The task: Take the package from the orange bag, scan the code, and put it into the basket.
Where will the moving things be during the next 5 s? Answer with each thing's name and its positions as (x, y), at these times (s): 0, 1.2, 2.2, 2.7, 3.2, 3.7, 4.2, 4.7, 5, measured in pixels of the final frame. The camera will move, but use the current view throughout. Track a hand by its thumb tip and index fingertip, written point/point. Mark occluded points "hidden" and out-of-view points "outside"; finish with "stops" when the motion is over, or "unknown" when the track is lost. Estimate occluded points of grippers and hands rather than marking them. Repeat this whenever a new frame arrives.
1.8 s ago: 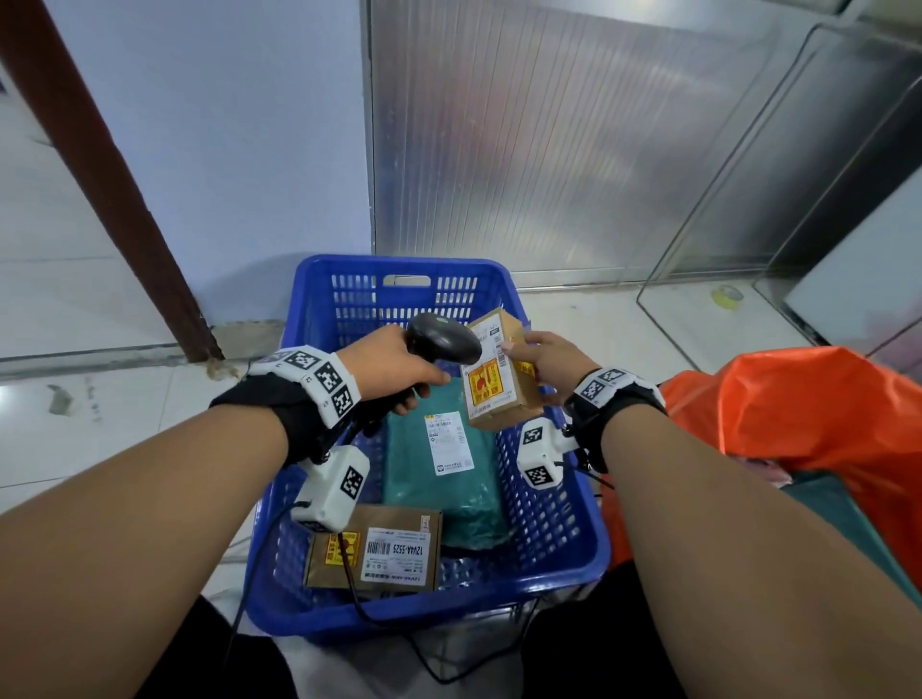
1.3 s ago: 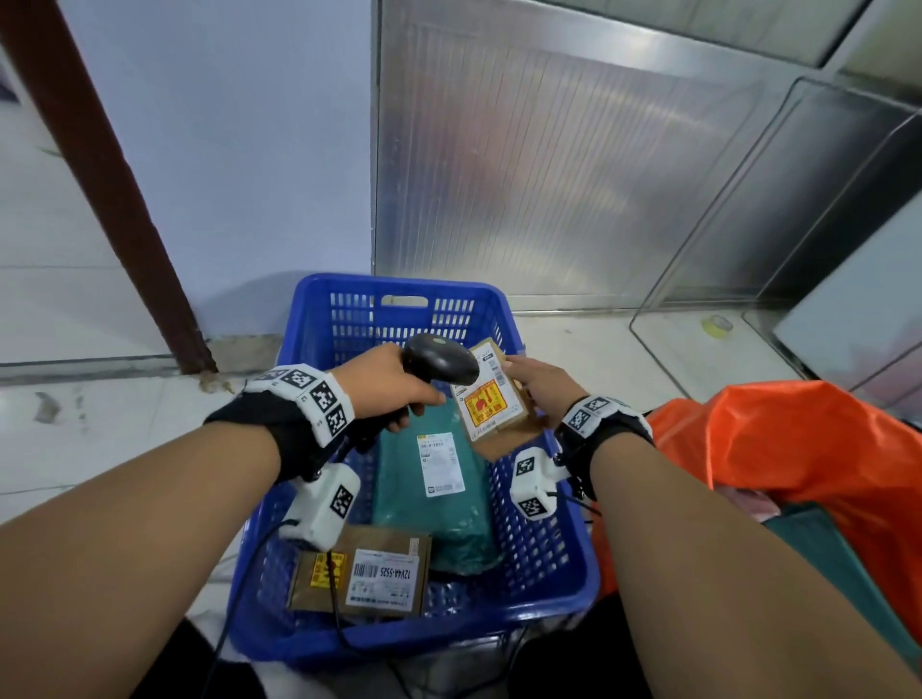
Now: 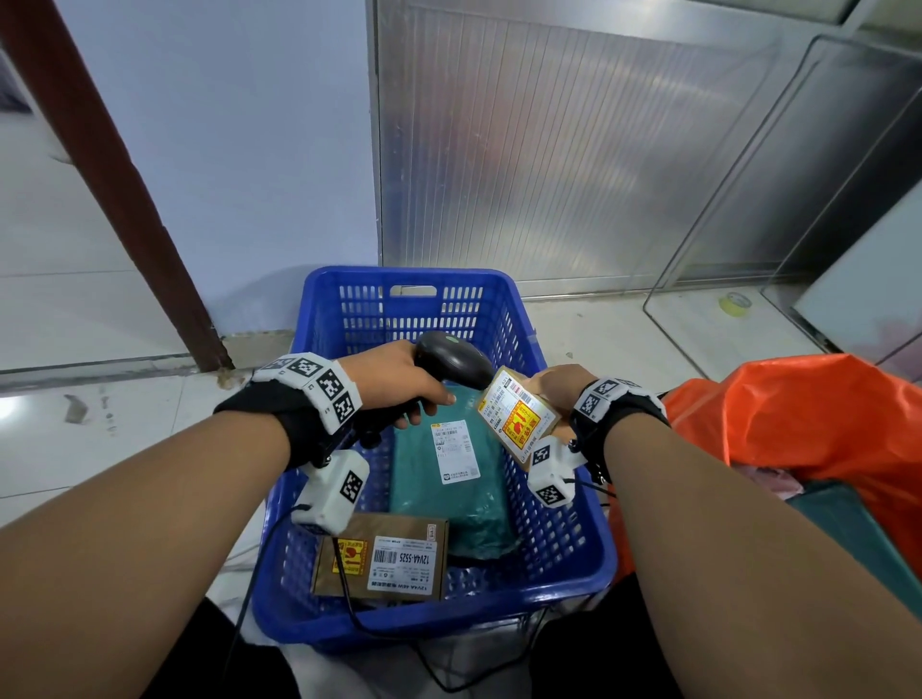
black barcode scanner: (439, 368) (429, 366) (439, 343) (756, 379) (740, 489) (703, 328) (345, 303) (335, 324) (315, 314)
small cardboard box with yellow sticker: (519, 415) (490, 410) hidden hidden hidden (365, 453) stops
long cardboard box with yellow sticker: hidden hidden hidden (829, 617) (736, 620) (815, 493) (458, 362) (397, 346) (388, 334)
left hand: (451, 399)/(444, 398) (438, 396)/(429, 395) (446, 378)/(438, 377) (768, 416)/(754, 414) (778, 517)/(730, 509) (736, 361)/(711, 365) (381, 328)/(372, 335) (370, 315)/(355, 337) (363, 320)/(352, 333)
right hand: (531, 378)/(529, 390) (495, 374)/(490, 384) (482, 372)/(480, 368) (757, 443)/(743, 442) (743, 590)/(770, 557) (792, 458)/(832, 467) (460, 366)/(500, 361) (452, 338)/(440, 333) (444, 347)/(408, 307)

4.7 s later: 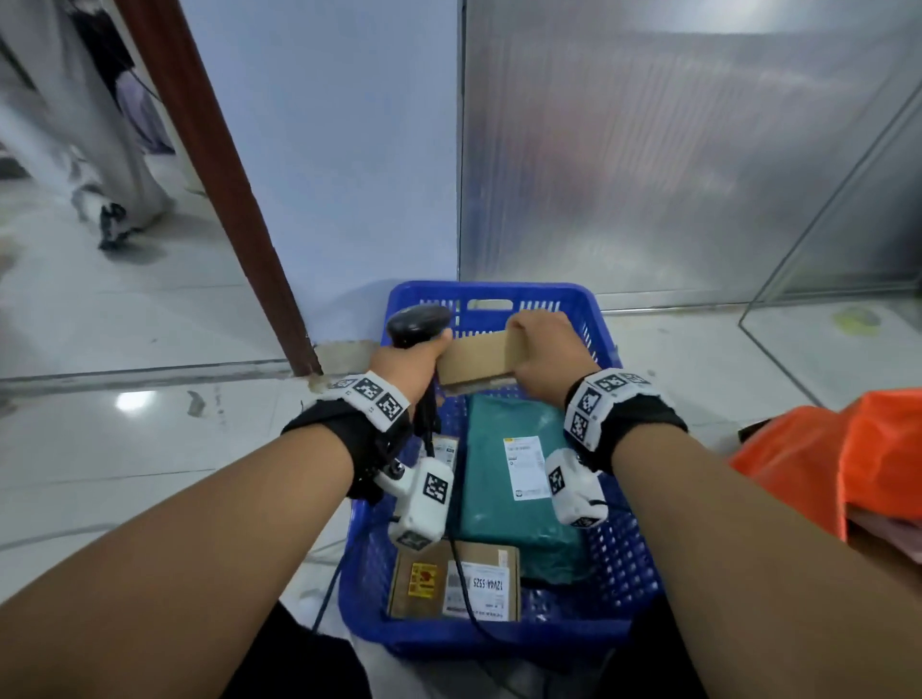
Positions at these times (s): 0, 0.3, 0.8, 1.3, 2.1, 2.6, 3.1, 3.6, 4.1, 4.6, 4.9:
black barcode scanner: (419, 337) (402, 328) (425, 311) (399, 301) (424, 309) (480, 337) (492, 338) (491, 343) (491, 344) (490, 350) (458, 357)
long cardboard box with yellow sticker: (480, 360) (472, 348) (501, 361) (501, 314) (511, 324) (563, 351) (584, 366) (601, 366) (592, 373) (586, 378) (440, 542)
left hand: (453, 329)/(437, 349) (446, 334)/(434, 345) (463, 346)/(449, 331) (451, 319)/(438, 317) (469, 348)/(467, 331) (516, 363)/(496, 367) (525, 361)/(515, 373) (528, 354)/(514, 373) (527, 357)/(510, 377) (524, 365)/(507, 383) (481, 385)/(467, 390)
right hand: (533, 354)/(521, 348) (524, 362)/(490, 321) (524, 340)/(547, 330) (505, 343)/(526, 322) (519, 328)/(533, 345) (546, 375)/(583, 359) (564, 393)/(606, 373) (574, 390)/(609, 379) (572, 396)/(610, 375) (563, 402)/(593, 389) (547, 398)/(571, 382)

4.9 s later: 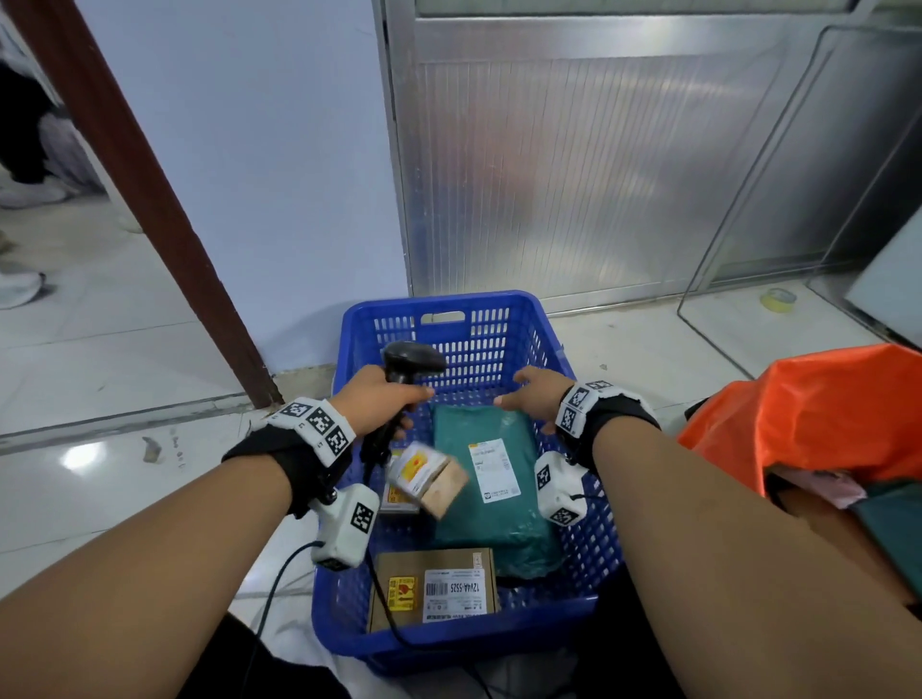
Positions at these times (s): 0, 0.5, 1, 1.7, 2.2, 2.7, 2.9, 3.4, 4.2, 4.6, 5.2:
black barcode scanner: (405, 372) (742, 327) (761, 487) (739, 297) (416, 318) (425, 324) (432, 327) (446, 364) (453, 375) (469, 367) (817, 480)
cardboard box with two yellow stickers: hidden (832, 595) (727, 563) (800, 398) (461, 365) (475, 335) (494, 334) (548, 335) (547, 360) (464, 434) (464, 434)
left hand: (429, 397)/(417, 403) (764, 354)/(760, 362) (783, 511)/(776, 513) (786, 339)/(744, 339) (457, 371)/(436, 356) (456, 345)/(448, 342) (459, 359)/(455, 354) (480, 374)/(471, 386) (484, 384)/(469, 402) (499, 379)/(487, 390) (849, 511)/(829, 516)
right hand: (494, 401)/(517, 385) (785, 416)/(782, 408) (728, 585)/(749, 590) (829, 393)/(818, 327) (483, 363)/(486, 300) (473, 342)/(520, 291) (494, 325)/(512, 311) (558, 313)/(572, 312) (553, 334)/(565, 338) (533, 341)/(549, 351) (838, 582)/(842, 578)

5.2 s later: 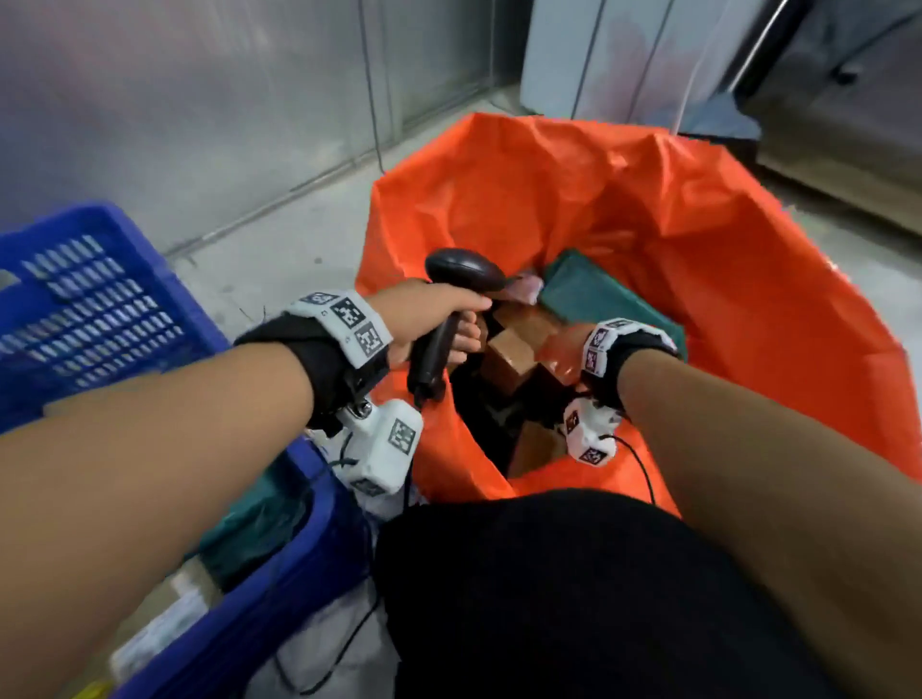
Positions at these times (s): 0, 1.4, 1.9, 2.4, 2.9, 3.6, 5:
black barcode scanner: (452, 291) outside outside outside outside outside outside
cardboard box with white label and side sticker: (507, 360) outside outside outside outside outside outside
left hand: (491, 309)/(472, 325) outside outside outside outside outside outside
right hand: (536, 371)/(542, 364) outside outside outside outside outside outside

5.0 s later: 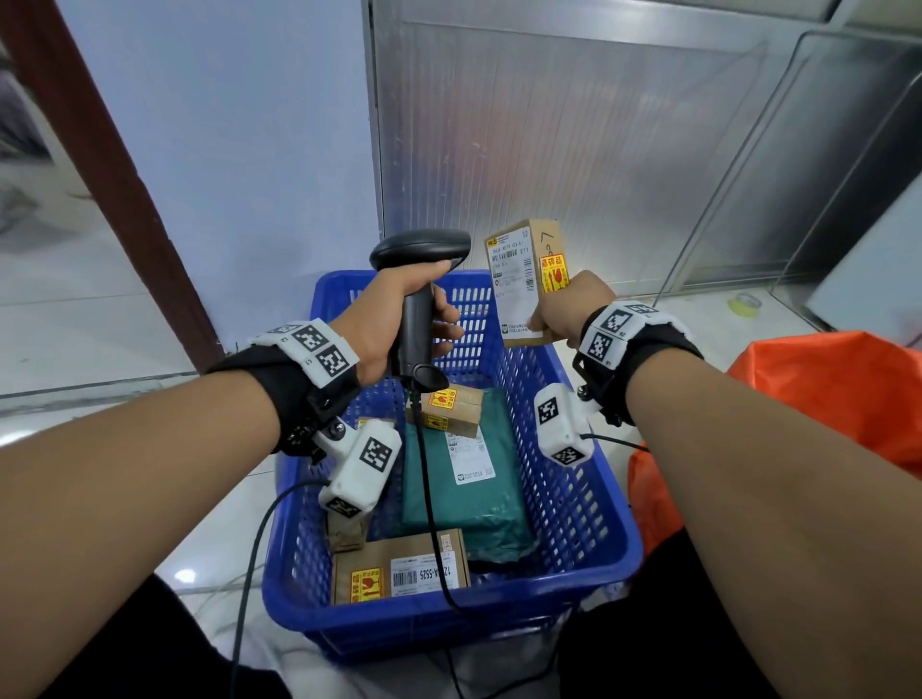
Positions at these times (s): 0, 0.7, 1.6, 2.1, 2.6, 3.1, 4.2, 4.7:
black barcode scanner: (418, 280) (561, 259) (743, 484) (771, 498) (764, 511) (872, 390) (360, 247) (358, 260)
cardboard box with white label and side sticker: (527, 281) (402, 465) stops
cardboard box with handwriting and white label: hidden hidden hidden hidden hidden (866, 500) (426, 272) (425, 260)
left hand: (450, 267)/(447, 304) (590, 277)/(583, 295) (757, 511)/(752, 514) (788, 524)/(777, 525) (783, 534)/(770, 536) (914, 418)/(889, 428) (407, 232)/(399, 255) (414, 256)/(403, 272)
right hand: (533, 318)/(545, 307) (561, 312)/(562, 311) unknown

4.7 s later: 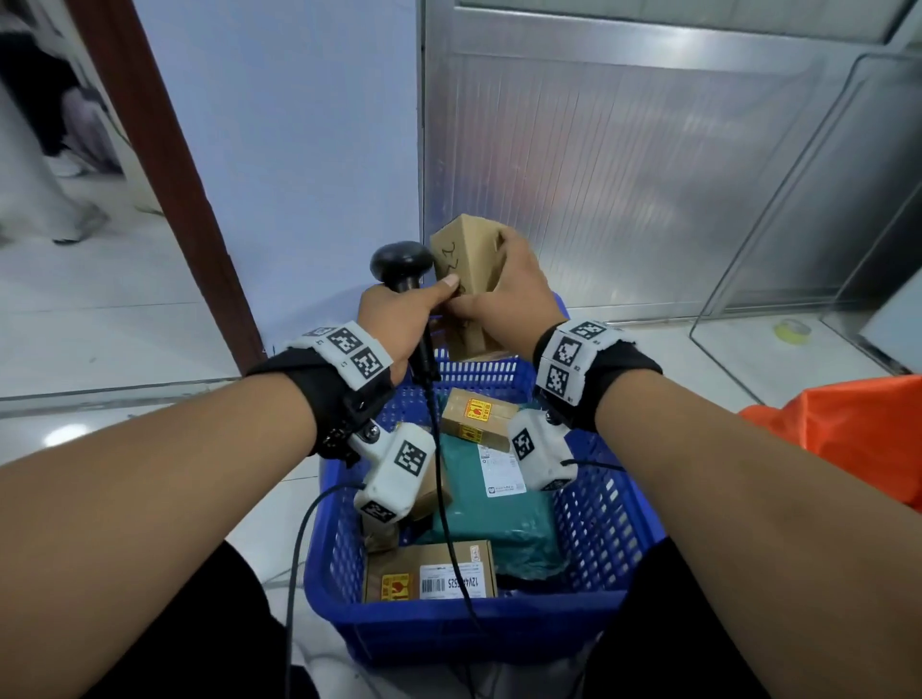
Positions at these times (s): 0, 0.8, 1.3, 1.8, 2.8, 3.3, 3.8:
black barcode scanner: (405, 281) (469, 270) (498, 279) (502, 289) (472, 290) (686, 228) outside
cardboard box with handwriting and white label: (471, 284) (574, 248) (584, 284) (580, 292) (553, 356) (580, 545) hidden
left hand: (459, 279)/(446, 293) (504, 275)/(498, 293) (540, 276)/(534, 296) (542, 285)/(533, 305) (511, 289)/(507, 307) (707, 254)/(703, 266) outside
right hand: (447, 296)/(492, 237) (572, 269)/(581, 234) (588, 304)/(601, 271) (583, 310)/(598, 277) (557, 366)/(560, 343) (737, 396)/(761, 394) (843, 570)/(849, 571)

